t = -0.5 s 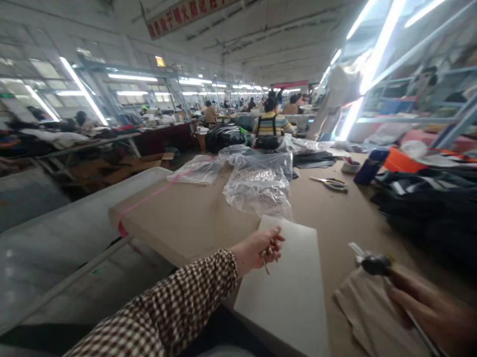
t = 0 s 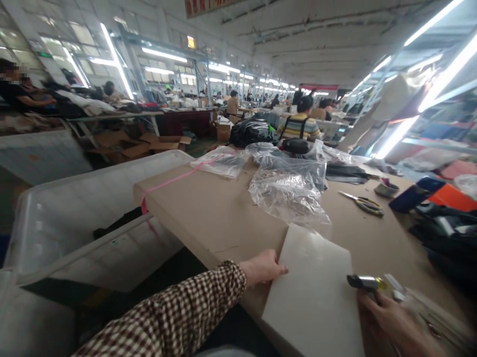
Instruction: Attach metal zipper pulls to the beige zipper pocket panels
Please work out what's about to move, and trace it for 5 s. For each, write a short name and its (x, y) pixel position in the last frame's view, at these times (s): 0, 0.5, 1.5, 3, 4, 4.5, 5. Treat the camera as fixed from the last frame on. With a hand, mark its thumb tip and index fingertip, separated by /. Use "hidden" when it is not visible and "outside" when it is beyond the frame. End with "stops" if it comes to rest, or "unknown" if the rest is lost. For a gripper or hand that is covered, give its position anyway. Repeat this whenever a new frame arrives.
mallet with black handle: (380, 302) (366, 316) hidden hidden hidden hidden (388, 279)
white plastic board: (315, 293) (301, 283) (294, 272) stops
clear bag of zipper pulls: (289, 188) (289, 188) (287, 183) (295, 184) (296, 181) (294, 175) (299, 182)
left hand: (287, 274)/(279, 269) (273, 251)/(269, 247) unknown
right hand: (359, 291)/(360, 301) (334, 275)/(339, 281) (319, 200)/(315, 205) (325, 191)/(321, 201) (320, 203)/(315, 212) (327, 192)/(322, 201) (387, 288)/(378, 262)

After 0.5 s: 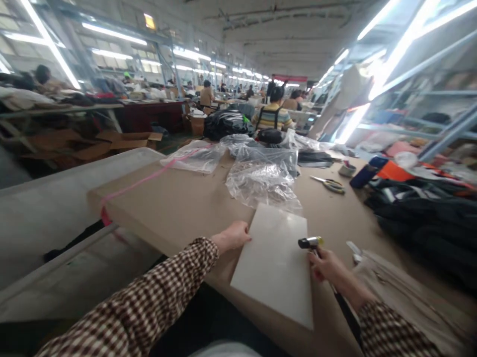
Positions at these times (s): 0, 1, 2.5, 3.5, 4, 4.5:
mallet with black handle: (328, 278) hidden hidden hidden hidden (343, 243)
white plastic board: (276, 263) (270, 255) stops
clear bag of zipper pulls: (265, 178) (260, 172) (267, 171) (267, 168) (264, 163) (269, 170)
right hand: (303, 249)/(307, 254) (287, 185)/(285, 189) (291, 175)/(289, 185) (288, 187)/(284, 196) (292, 176)/(289, 185) (342, 252)/(335, 231)

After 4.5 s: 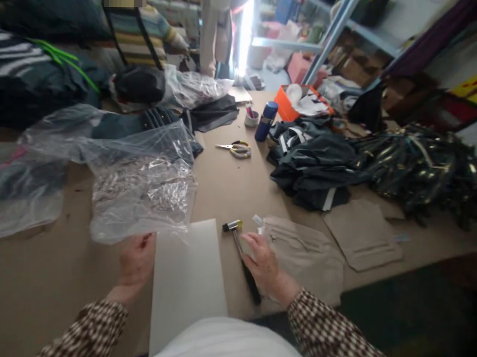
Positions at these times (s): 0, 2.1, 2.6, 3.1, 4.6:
beige zipper pocket panel: (306, 258) (306, 258) (271, 214) (245, 181) (221, 256)

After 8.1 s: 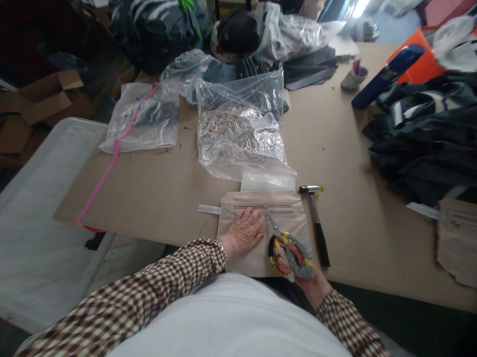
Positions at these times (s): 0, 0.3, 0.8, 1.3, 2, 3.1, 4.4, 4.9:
beige zipper pocket panel: (265, 233) (264, 234) (264, 234) (265, 232) (264, 231) (264, 231) (265, 227) (272, 225)
yellow and grey scissors: (285, 248) (283, 246) (282, 247) (273, 247) (274, 247) (274, 249) (276, 239) (278, 239)
left hand: (262, 236)/(264, 218) (262, 235)/(264, 218) (262, 235)/(264, 218) (258, 231)/(262, 218) (258, 233)/(262, 218) (259, 235)/(263, 219) (261, 199)/(263, 200) (268, 198)/(265, 204)
right hand: (288, 242)/(279, 247) (285, 240)/(277, 245) (284, 240)/(275, 243) (277, 241)/(268, 241) (277, 242)/(269, 241) (278, 242)/(270, 243) (278, 234)/(269, 233) (276, 235)/(267, 240)

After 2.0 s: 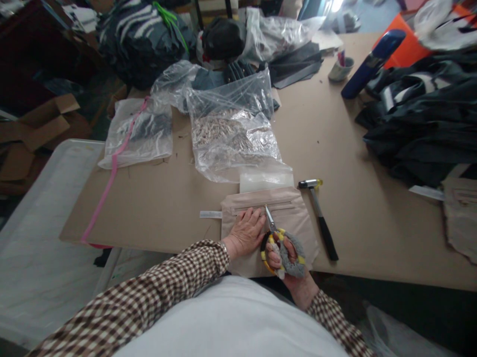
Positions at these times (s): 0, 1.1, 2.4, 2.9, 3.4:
beige zipper pocket panel: (268, 230) (268, 230) (268, 226) (275, 224) (272, 219)
yellow and grey scissors: (279, 246) (279, 248) (278, 239) stops
left hand: (263, 233)/(265, 217) (263, 234)/(265, 218) (261, 198)/(264, 200) (269, 197)/(266, 203) (264, 195)/(261, 200)
right hand: (282, 240)/(274, 240) (283, 240)/(275, 242) (282, 231)/(273, 232) (279, 233)/(271, 239) (275, 227)/(269, 232)

